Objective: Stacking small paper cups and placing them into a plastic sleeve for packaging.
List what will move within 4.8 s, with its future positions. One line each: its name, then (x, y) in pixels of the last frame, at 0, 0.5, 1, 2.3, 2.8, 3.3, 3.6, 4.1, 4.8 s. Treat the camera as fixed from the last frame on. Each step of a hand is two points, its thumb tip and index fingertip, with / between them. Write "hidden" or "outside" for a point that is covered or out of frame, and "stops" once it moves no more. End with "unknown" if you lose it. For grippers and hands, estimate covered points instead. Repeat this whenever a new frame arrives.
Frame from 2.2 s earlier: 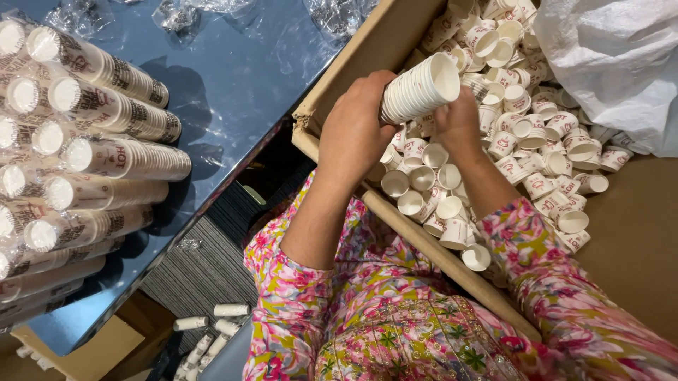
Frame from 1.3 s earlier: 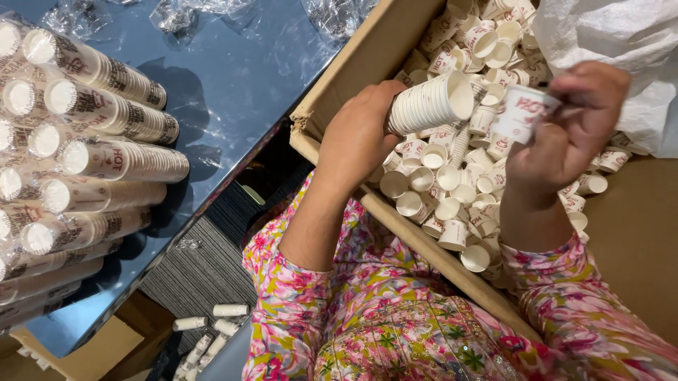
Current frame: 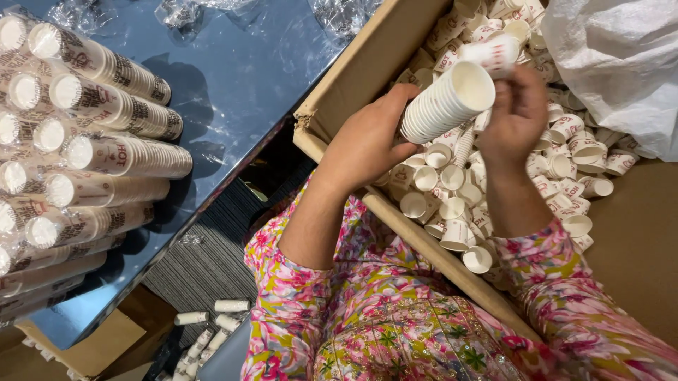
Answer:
tall stack of paper cups: (445, 104) (462, 102) (467, 119) (414, 104) (432, 111) (420, 111) (401, 98) (394, 94) (419, 121)
small paper cup: (490, 55) (523, 83) hidden hidden hidden hidden hidden hidden hidden
small paper cup: hidden hidden hidden hidden (474, 93) (438, 85) hidden hidden hidden
left hand: (421, 148)/(421, 94) (427, 154)/(429, 89) (429, 172)/(410, 122) (424, 144)/(399, 84) (422, 145)/(415, 89) (419, 133)/(395, 76) (419, 128)/(387, 67) (414, 125)/(379, 67) (434, 148)/(415, 78)
right hand: (499, 82)/(502, 72) (483, 158)/(516, 77) (476, 155)/(536, 88) (408, 109)/(406, 90) (492, 116)/(494, 101) (392, 168)/(456, 94) (428, 152)/(472, 56) (382, 115)/(383, 92) (491, 137)/(509, 81)

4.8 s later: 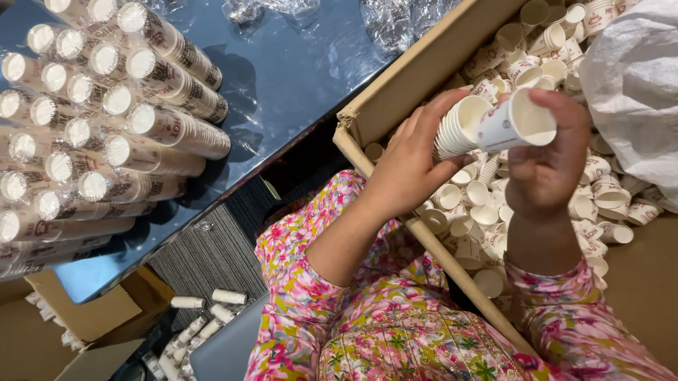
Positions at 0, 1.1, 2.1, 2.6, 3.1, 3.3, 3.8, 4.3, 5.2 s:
tall stack of paper cups: (458, 129) (464, 126) (430, 123) (359, 134) (159, 239) (148, 272) (154, 279) (150, 292) (175, 314)
clear plastic sleeve: hidden (287, 13) (285, 21) (260, 231) (189, 314) (183, 313) (172, 330) (157, 352) (164, 332)
small paper cup: (516, 121) (504, 105) (474, 92) hidden hidden hidden hidden hidden hidden
left hand: (467, 158)/(461, 87) (415, 125)/(414, 71) (272, 23)/(255, 4) (277, 246)/(258, 217) (212, 315)/(163, 288) (207, 319)/(164, 290) (217, 326)/(137, 303) (204, 325)/(96, 327) (219, 307)/(117, 323)
right hand: (530, 151)/(553, 101) (431, 165)/(521, 108) (407, 156)/(502, 100) (361, 174)/(367, 87) (195, 270)/(143, 174) (208, 290)/(109, 253) (215, 303)/(119, 278) (206, 316)/(111, 295) (195, 304)/(144, 271)

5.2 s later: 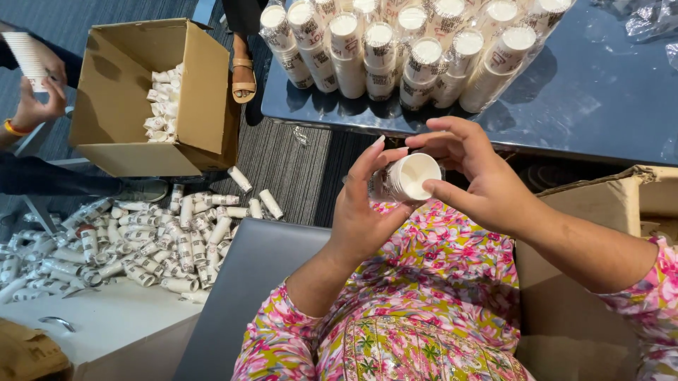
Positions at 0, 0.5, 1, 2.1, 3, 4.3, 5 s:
tall stack of paper cups: (406, 178) (392, 199) (418, 202) (417, 206) (412, 213) (385, 188) (392, 225)
clear plastic sleeve: (390, 182) (376, 199) (415, 202) (418, 211) (412, 213) (385, 181) (391, 228)
left hand: (421, 204)/(379, 144) (442, 231)/(429, 179) (425, 208)/(417, 177) (409, 215)/(398, 193) (424, 233)/(411, 187) (371, 160)/(357, 134) (417, 221)/(402, 187)
right hand: (428, 187)/(430, 128) (425, 205)/(409, 148) (425, 189)/(424, 172) (426, 212)/(428, 200) (431, 213)/(429, 199) (444, 176)/(459, 144) (418, 223)/(420, 195)

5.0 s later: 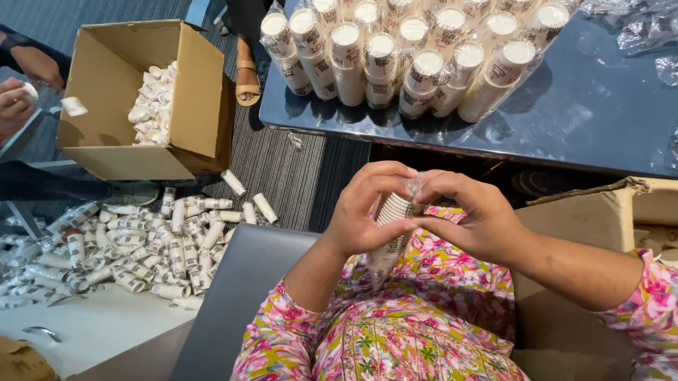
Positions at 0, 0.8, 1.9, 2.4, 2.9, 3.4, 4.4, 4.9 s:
tall stack of paper cups: (392, 228) (422, 178) (304, 78) (316, 59) (319, 62) (320, 61) (335, 41) (335, 41)
clear plastic sleeve: (391, 231) (422, 178) (304, 78) (316, 59) (319, 62) (320, 61) (335, 41) (335, 41)
left hand: (417, 224)/(404, 190) (387, 192)/(390, 163) (329, 105)/(285, 52) (338, 82)/(304, 33) (341, 93)/(308, 35) (339, 93)/(309, 40) (279, 74)/(305, 40) (266, 56)/(301, 53)
right hand: (418, 227)/(421, 198) (461, 148)/(461, 134) (449, 189)/(434, 177) stops

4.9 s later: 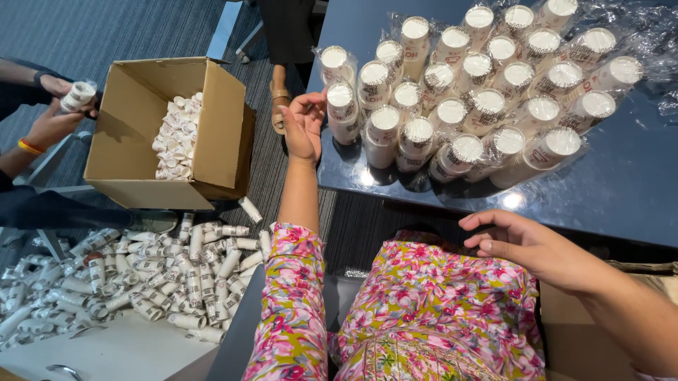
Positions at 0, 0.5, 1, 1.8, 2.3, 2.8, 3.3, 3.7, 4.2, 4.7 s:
left hand: (279, 106)/(314, 100) (277, 129)/(273, 114) (644, 312)/(638, 297) outside outside outside outside outside outside outside
right hand: (484, 243)/(466, 228) (593, 244)/(568, 212) outside (677, 295)/outside (667, 290)/(676, 274) outside (606, 321)/(616, 306) outside outside (621, 323)/(649, 319)

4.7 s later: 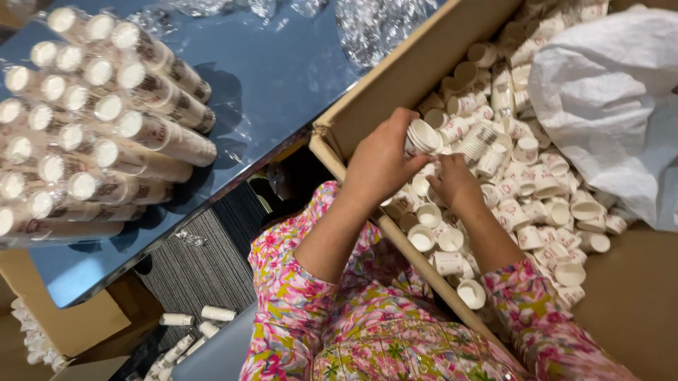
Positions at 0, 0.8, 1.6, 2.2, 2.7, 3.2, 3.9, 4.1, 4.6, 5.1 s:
short stack of paper cups: (422, 138) (420, 142) (442, 143) (446, 152) (441, 146) (438, 153) (439, 147) (438, 149) (437, 150) (446, 167)
small paper cup: hidden hidden hidden hidden hidden hidden hidden hidden (477, 150) (464, 167)
left hand: (429, 158)/(412, 117) (412, 159)/(416, 123) (440, 159)/(447, 117) (439, 171)/(463, 141) (428, 162)/(460, 137) (436, 176)/(440, 118) (430, 175)/(442, 121) (429, 177)/(442, 122) (425, 178)/(439, 121) (430, 190)/(451, 129)
right hand: (428, 179)/(441, 158) (462, 151)/(467, 140) (493, 140)/(498, 126) (445, 157)/(441, 153) (426, 203)/(424, 184) (491, 158)/(518, 136) (445, 167)/(449, 152) (436, 190)/(440, 182) (489, 151)/(494, 134) (472, 153)/(472, 142)

